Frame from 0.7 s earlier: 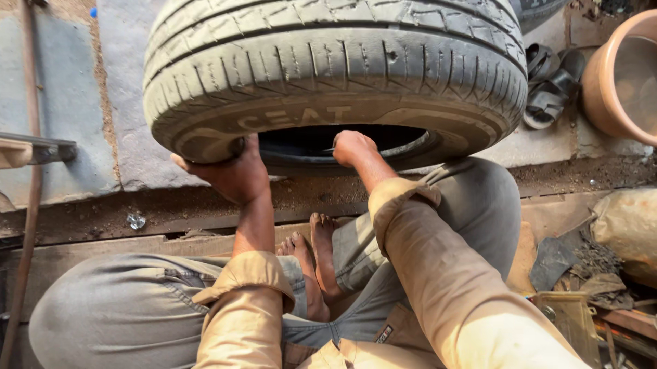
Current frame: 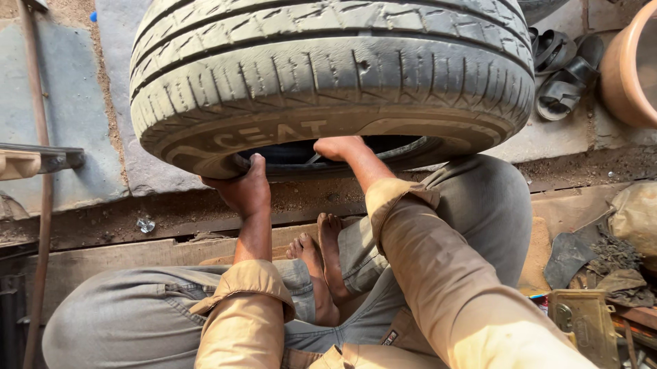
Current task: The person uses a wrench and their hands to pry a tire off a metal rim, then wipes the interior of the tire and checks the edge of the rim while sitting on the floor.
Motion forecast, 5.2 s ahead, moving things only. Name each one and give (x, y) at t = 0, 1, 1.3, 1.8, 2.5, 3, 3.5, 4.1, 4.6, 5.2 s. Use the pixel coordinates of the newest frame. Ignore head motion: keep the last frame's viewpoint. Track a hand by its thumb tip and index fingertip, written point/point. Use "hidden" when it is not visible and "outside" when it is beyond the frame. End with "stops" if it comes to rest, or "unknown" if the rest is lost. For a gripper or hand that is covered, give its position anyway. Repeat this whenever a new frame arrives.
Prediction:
worn CEAT Fuelsmart car tire: (333, 77) (321, 54) (338, 66) (347, 78) (347, 96) (342, 95) (322, 64) (338, 73) (329, 88) (319, 90)
small steel open-end wrench: (316, 157) (334, 113) (345, 117) (344, 153) hidden hidden (333, 127) (337, 133) (334, 127) (330, 119)
left hand: (255, 156)/(200, 165) (242, 127)/(171, 138) (250, 130)/(149, 141) (284, 151)/(252, 180) (289, 170)/(278, 168) (293, 170)/(282, 170) (246, 148)/(200, 170) (269, 144)/(235, 182) (272, 168)/(238, 180) (273, 164)/(245, 173)
right hand: (320, 141)/(323, 133) (323, 90)/(325, 94) (337, 122)/(345, 115) (336, 163)/(356, 156) (352, 138)/(366, 129) (347, 138)/(360, 124) (327, 134)/(343, 118) (328, 134)/(346, 121) (350, 125)/(358, 119) (337, 132)/(344, 123)

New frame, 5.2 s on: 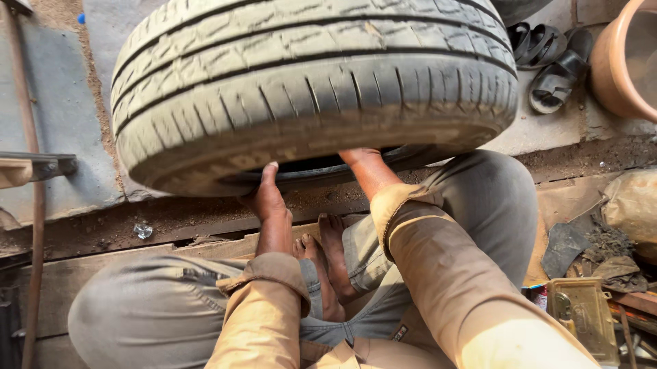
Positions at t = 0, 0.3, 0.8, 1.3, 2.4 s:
worn CEAT Fuelsmart car tire: (314, 90) (301, 65) (337, 67) (345, 82) (321, 64)
small steel open-end wrench: (326, 119) (324, 115) (342, 121) hidden (260, 161)
left hand: (271, 165)/(242, 174) (237, 147)/(182, 172) (256, 137)/(195, 166) (279, 161)/(245, 171) (258, 152)/(235, 155)
right hand: (333, 131)/(339, 122) (320, 121)/(332, 115) (333, 128)/(348, 122) (338, 122)/(351, 109) (227, 176)/(228, 143)

